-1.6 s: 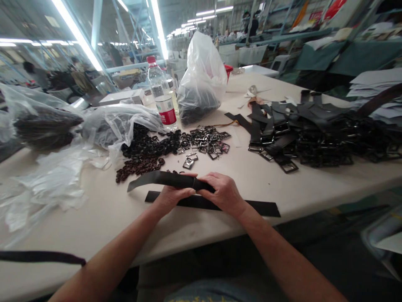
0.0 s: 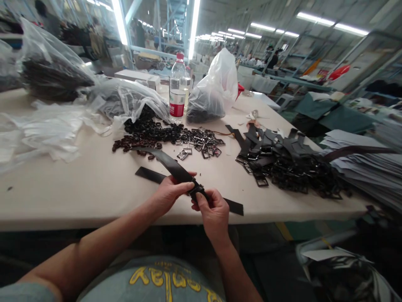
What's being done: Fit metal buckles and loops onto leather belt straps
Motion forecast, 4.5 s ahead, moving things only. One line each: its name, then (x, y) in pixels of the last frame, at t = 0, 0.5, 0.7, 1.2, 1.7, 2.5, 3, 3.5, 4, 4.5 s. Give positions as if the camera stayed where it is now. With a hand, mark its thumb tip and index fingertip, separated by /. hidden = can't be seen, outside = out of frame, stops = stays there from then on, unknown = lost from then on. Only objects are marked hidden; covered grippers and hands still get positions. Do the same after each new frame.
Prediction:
black leather strap with buckle: (179, 172) (179, 174) (178, 175) (169, 180) (171, 179) (167, 181) (159, 182) (169, 180) (183, 176) (177, 173)
left hand: (194, 184)/(194, 175) (192, 189)/(193, 178) (193, 192)/(194, 180) (190, 204)/(191, 198) (189, 203)/(186, 192) (183, 202)/(186, 189) (175, 189)/(181, 192) (186, 193)/(191, 188) (190, 199)/(197, 185) (188, 190)/(191, 180)
right hand: (197, 192)/(199, 198) (195, 195)/(199, 201) (198, 202)/(199, 203) (189, 207)/(191, 197) (185, 203)/(189, 199) (186, 202)/(190, 200) (185, 202)/(189, 204) (189, 199)/(194, 199) (196, 194)/(197, 197) (192, 194)/(194, 197)

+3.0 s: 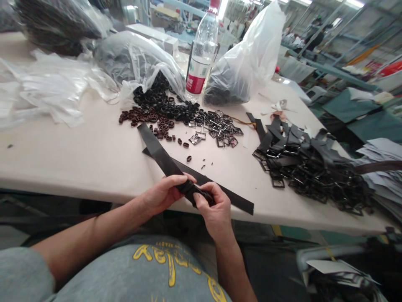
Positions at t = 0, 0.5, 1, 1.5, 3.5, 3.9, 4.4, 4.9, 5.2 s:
black leather strap with buckle: (170, 166) (181, 165) (197, 163) (191, 159) (383, 138) (340, 153) hidden hidden hidden
black leather strap: (199, 179) (199, 179) (199, 179) (199, 179) (199, 179) (199, 179) (210, 182) (224, 217) (231, 236)
left hand: (188, 178)/(193, 181) (201, 185)/(205, 179) (204, 191)/(212, 177) (203, 181)/(205, 170) unknown
right hand: (196, 193)/(199, 195) (201, 190)/(205, 190) (210, 187)/(210, 189) (206, 186)/(206, 188) (391, 159)/(374, 162) (345, 172)/(347, 171) (204, 188)/(208, 181) (228, 221)/(229, 224) (251, 255)/(250, 258)

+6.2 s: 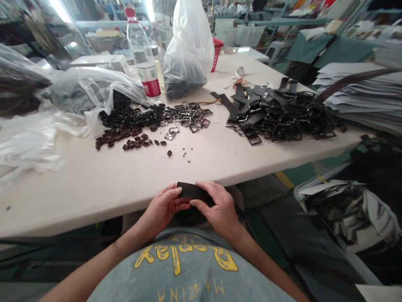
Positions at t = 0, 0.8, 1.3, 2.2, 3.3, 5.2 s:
black leather strap: (196, 193) (206, 191) (237, 167) (230, 149) (232, 154) (223, 180)
black keeper loop: hidden hidden hidden hidden (178, 138) (203, 178)
left hand: (184, 190)/(182, 189) (195, 196)/(198, 196) (154, 141)/(152, 145) (156, 128)/(154, 131) (179, 141)/(174, 145) unknown
right hand: (192, 200)/(196, 185) (198, 195)/(199, 197) (232, 176)/(233, 176) (222, 162)/(224, 163) (195, 149)/(196, 150) (212, 182)/(203, 180)

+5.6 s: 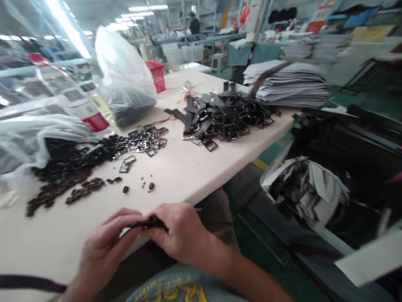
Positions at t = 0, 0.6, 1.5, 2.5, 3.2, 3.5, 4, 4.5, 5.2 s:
black leather strap: (157, 222) (143, 213) (174, 185) (165, 181) (161, 182) (153, 190) (141, 208) (145, 206) (122, 217)
metal buckle: (125, 167) (125, 167) (124, 167) (125, 179) (146, 191) (142, 193) (147, 199) (147, 192) (136, 207)
left hand: (135, 229)/(144, 226) (128, 206)/(132, 205) (118, 173)/(119, 171) (114, 177)/(121, 176) (134, 194)/(141, 190) (128, 194)/(136, 190) (128, 199)/(141, 197) (119, 194)/(138, 187) (111, 216)/(122, 210)
right hand: (137, 235)/(145, 225) (139, 218)/(141, 203) (170, 187)/(176, 189) (161, 185)/(165, 181) (151, 187)/(160, 180) (149, 195)/(154, 188) (143, 208)/(143, 203) (140, 201)/(147, 195) (129, 228)/(121, 232)

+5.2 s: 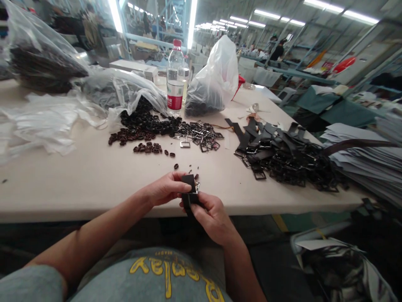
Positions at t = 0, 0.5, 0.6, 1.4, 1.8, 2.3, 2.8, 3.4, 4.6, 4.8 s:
black leather strap: (190, 193) (192, 194) (193, 193) (188, 186) (188, 186) (193, 199) (195, 199) (200, 202) (225, 165) (231, 163)
metal buckle: (194, 190) (199, 192) (197, 190) (191, 176) (191, 176) (197, 185) (196, 184) (189, 196) (213, 184) hidden
left hand: (192, 189)/(190, 188) (194, 200)/(195, 194) (196, 198)/(194, 192) (188, 178)/(187, 177) (189, 181)/(190, 174) (192, 184)/(196, 182) (191, 192)/(198, 171) (188, 200)/(191, 200) (215, 190)/(214, 192) (192, 167)/(192, 169)
right hand: (191, 204)/(180, 202) (190, 198)/(190, 210) (189, 197)/(191, 208) (190, 197)/(188, 206) (191, 197)/(188, 204) (194, 190)/(191, 200) (199, 192)/(196, 199) (204, 203)/(214, 211) (218, 177)/(211, 178) (222, 176)/(216, 177)

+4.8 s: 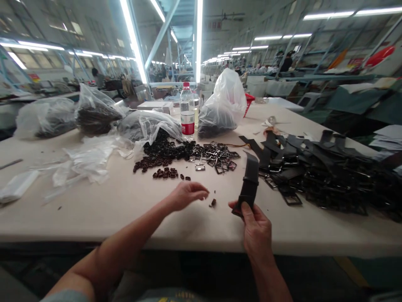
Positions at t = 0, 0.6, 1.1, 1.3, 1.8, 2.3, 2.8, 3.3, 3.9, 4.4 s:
black leather strap: (249, 186) (241, 186) (237, 185) (238, 186) (240, 178) (228, 176) (235, 175) (233, 172) (218, 175) (217, 176)
black keeper loop: (251, 180) (241, 185) (236, 186) (237, 186) (240, 178) (228, 176) (235, 175) (233, 172) (218, 172) (217, 173)
black keeper loop: hidden hidden (193, 170) (207, 179) (219, 190) (215, 186) (209, 182) (208, 188) (211, 187) (216, 188)
black keeper loop: hidden hidden (199, 170) (217, 180) (230, 192) (221, 189) (218, 184) (214, 223) stops
left hand: (206, 193)/(207, 194) (179, 157)/(179, 155) (198, 175)/(190, 172) (209, 180)/(202, 181) (221, 190)/(214, 191) (215, 189)/(210, 182) (211, 185)/(208, 176) (209, 185)/(210, 182) (212, 183)/(211, 184) (215, 189)/(215, 185)
right hand: (241, 202)/(235, 202) (234, 204)/(232, 208) (229, 206)/(229, 213) (228, 206)/(229, 214) (233, 196)/(226, 198) (221, 195)/(218, 197) (227, 192)/(225, 190) (224, 189)/(223, 195) (213, 191)/(211, 194) (212, 191)/(210, 194)

